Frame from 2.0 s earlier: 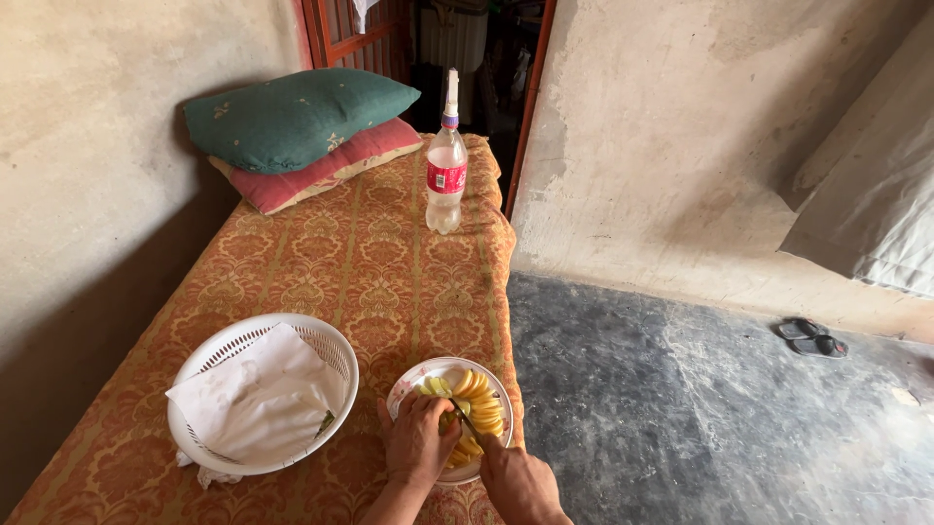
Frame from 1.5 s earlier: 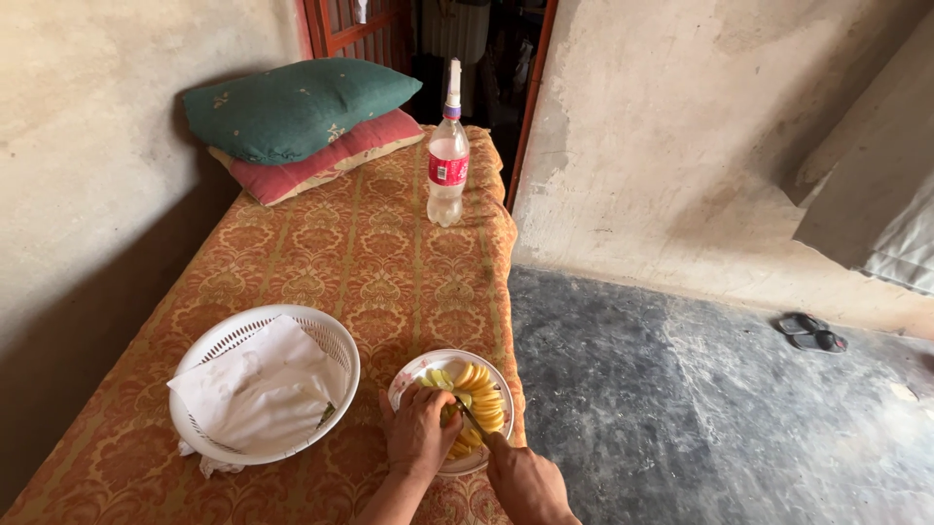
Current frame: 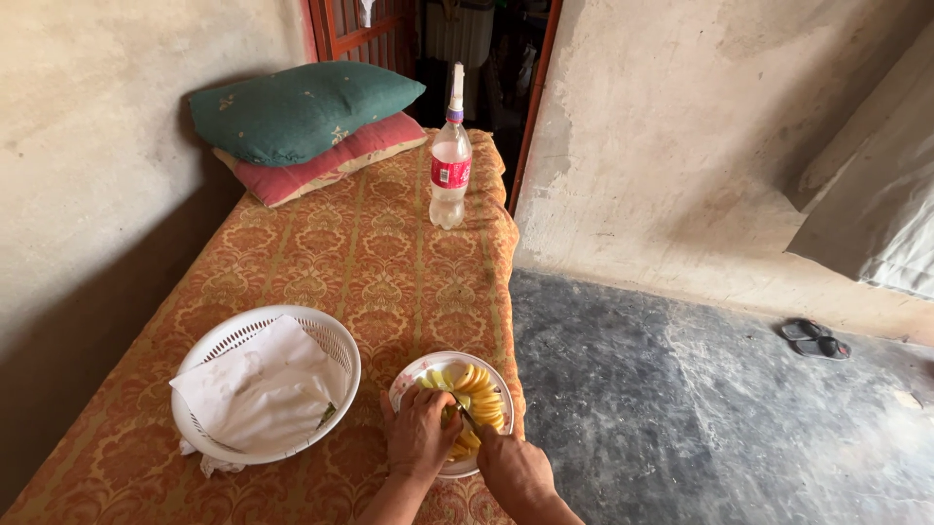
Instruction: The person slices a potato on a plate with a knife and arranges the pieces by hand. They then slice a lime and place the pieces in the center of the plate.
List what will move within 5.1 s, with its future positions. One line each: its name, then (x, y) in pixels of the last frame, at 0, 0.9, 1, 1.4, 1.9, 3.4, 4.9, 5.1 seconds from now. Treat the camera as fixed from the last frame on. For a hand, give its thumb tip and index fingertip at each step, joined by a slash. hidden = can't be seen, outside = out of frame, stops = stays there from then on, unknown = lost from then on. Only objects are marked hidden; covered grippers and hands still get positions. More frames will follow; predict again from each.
small kitchen knife: (473, 424) (482, 435) (483, 436) (484, 437) (481, 432) (472, 436) (495, 423) (511, 392)
left hand: (454, 412)/(446, 405) (451, 416)/(443, 407) (456, 416)/(444, 404) (458, 412)/(445, 406) (452, 420)/(446, 407) (449, 408)/(444, 401) (427, 420)/(428, 398) (414, 403)/(412, 379)
right hand: (483, 446)/(491, 443) (497, 458)/(499, 452) (496, 459)/(499, 453) (495, 456)/(497, 452) (495, 455)/(499, 453) (485, 464)/(489, 451) (516, 449)/(511, 423) (526, 402)/(524, 398)

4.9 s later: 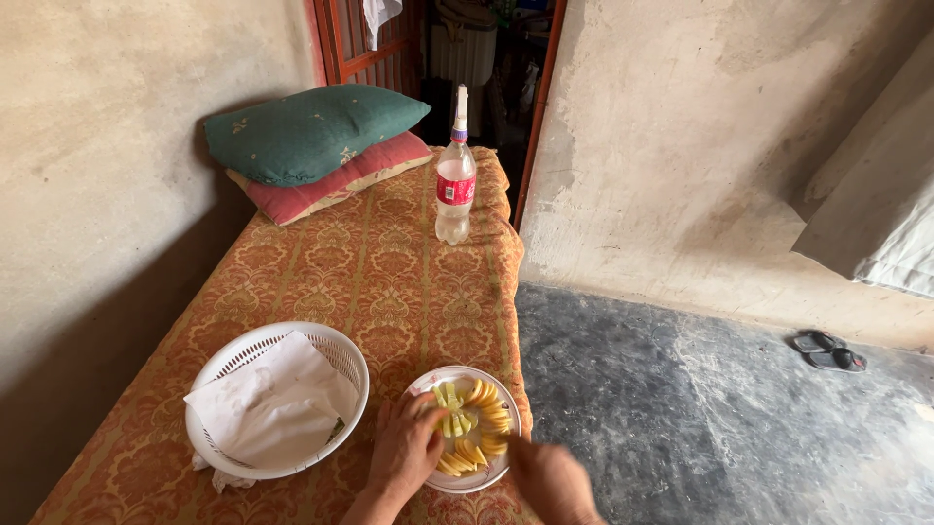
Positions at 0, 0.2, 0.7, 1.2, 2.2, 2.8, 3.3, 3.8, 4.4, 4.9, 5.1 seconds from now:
small kitchen knife: (505, 436) (516, 403) (489, 380) (453, 348) (403, 312) stops
pale green lime pieces: (454, 411) (454, 411) (454, 411) (454, 411) (442, 417) (446, 419) (445, 418) (446, 417) (443, 402) (429, 397) (424, 400)
left hand: (437, 433)/(438, 411) (425, 416)/(422, 393) (418, 424)/(419, 398) (421, 419)/(422, 394) (406, 429)/(409, 411) (420, 441)/(420, 419) (433, 432)/(409, 422) (423, 430)/(406, 405) (418, 403)/(408, 387) (407, 392)/(406, 387) (406, 390)/(403, 386)
right hand: (526, 462)/(520, 436) (535, 414)/(533, 410) (519, 405)/(518, 399) (489, 349)/(491, 333) (455, 391)/(437, 387) (451, 403)/(433, 390) (452, 402)/(433, 388) (452, 404)/(437, 390) (452, 379)/(438, 369) (438, 396)/(434, 393) (420, 411)/(428, 399)

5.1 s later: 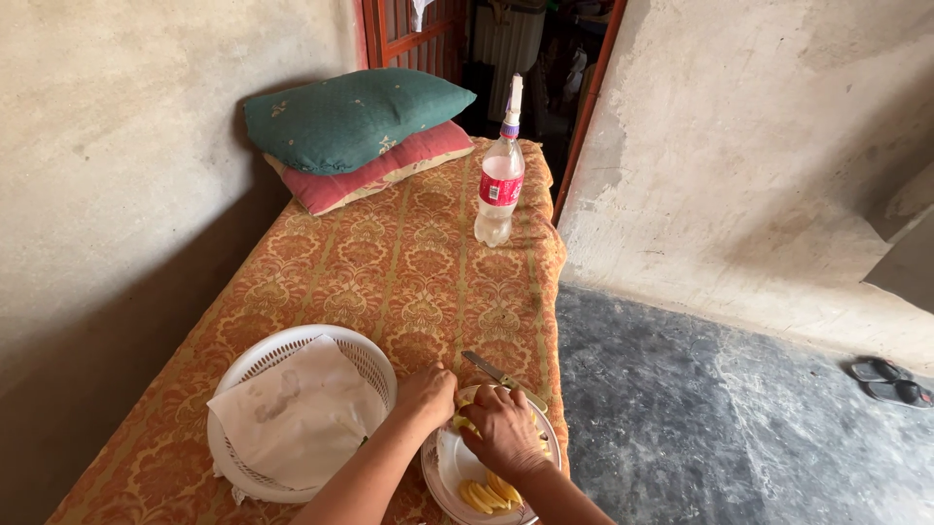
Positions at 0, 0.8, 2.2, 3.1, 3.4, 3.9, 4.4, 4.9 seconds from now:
pale green lime pieces: (461, 416) (464, 409) (490, 420) (483, 419) (481, 422) (475, 434) stops
left hand: (441, 400)/(438, 394) (443, 401)/(440, 393) (469, 419)/(464, 412) (446, 431)/(453, 409) (458, 444)/(451, 415) (449, 458)/(441, 422) (475, 481)/(442, 419) (483, 504)/(467, 439)
right hand: (457, 429)/(466, 417) (464, 431)/(477, 408) (536, 445)/(539, 433) (502, 448)/(510, 443) (493, 458)/(500, 442) (487, 469)/(492, 453) (553, 477)/(575, 440) (531, 476)/(563, 445)

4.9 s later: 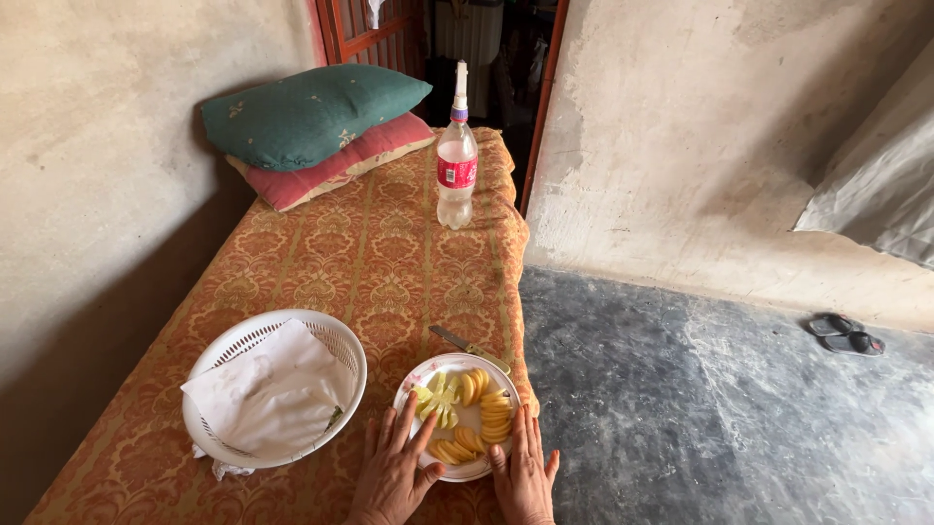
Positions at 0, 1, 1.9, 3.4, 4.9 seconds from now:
left hand: (444, 465)/(430, 410) (432, 420)/(437, 386) (446, 375)/(451, 375) (460, 393)/(474, 382) (425, 455)/(423, 441)
right hand: (493, 439)/(522, 410) (500, 438)/(528, 410) (512, 395)/(503, 383) (506, 390)/(497, 390) (491, 454)/(503, 416)

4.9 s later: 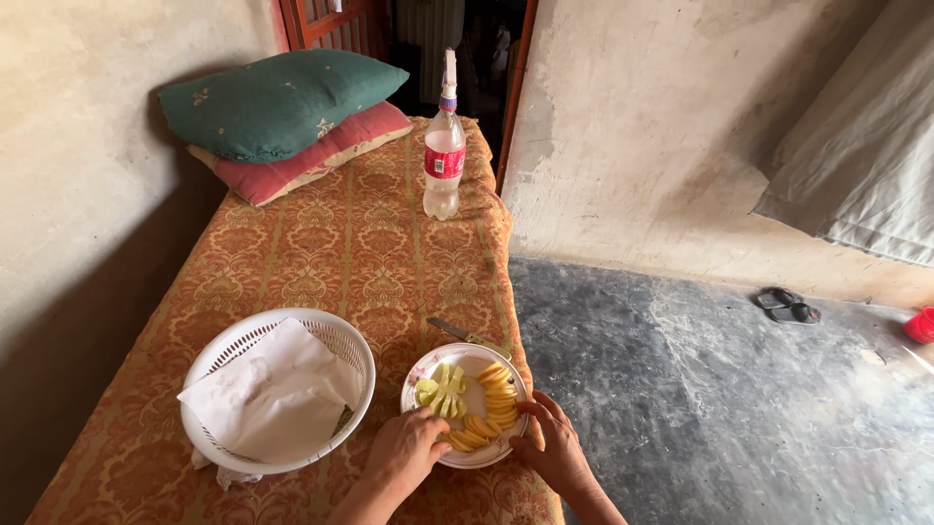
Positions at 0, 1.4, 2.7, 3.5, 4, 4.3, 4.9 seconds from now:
left hand: (446, 448)/(442, 434) (451, 432)/(417, 383) (449, 448)/(416, 372) (462, 438)/(459, 381) (454, 406)/(455, 415) (453, 409)/(453, 417) (464, 411)/(457, 420)
right hand: (512, 442)/(519, 404) (480, 426)/(506, 376) (482, 437)/(515, 372) (510, 428)/(528, 385) (513, 429)/(512, 399) (512, 427)/(511, 400) (510, 419)/(509, 398)

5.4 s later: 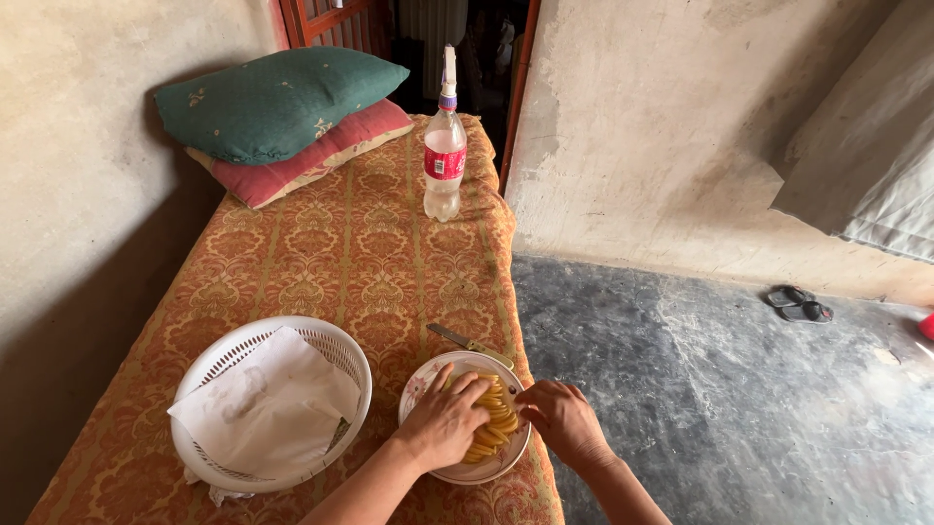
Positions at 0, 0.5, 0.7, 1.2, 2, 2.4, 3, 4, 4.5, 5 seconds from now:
yellow potato slices: (495, 419) (492, 432) (491, 438) (488, 452) (487, 415) (484, 419) (485, 413) stops
left hand: (469, 422)/(472, 422) (499, 428)/(493, 403) (491, 420)/(498, 393) (491, 418)/(489, 405) (462, 417)/(461, 424) (443, 457)/(442, 448) (453, 454)/(450, 452) (456, 438)/(456, 435) stops
right hand: (520, 410)/(520, 400) (531, 417)/(529, 409) (531, 419)/(529, 411) (509, 444)/(512, 437) (504, 440)/(506, 437) (501, 441)/(502, 437) (505, 433)/(507, 426) (509, 429)/(518, 421) (503, 439)/(510, 433) (498, 439)/(508, 428)

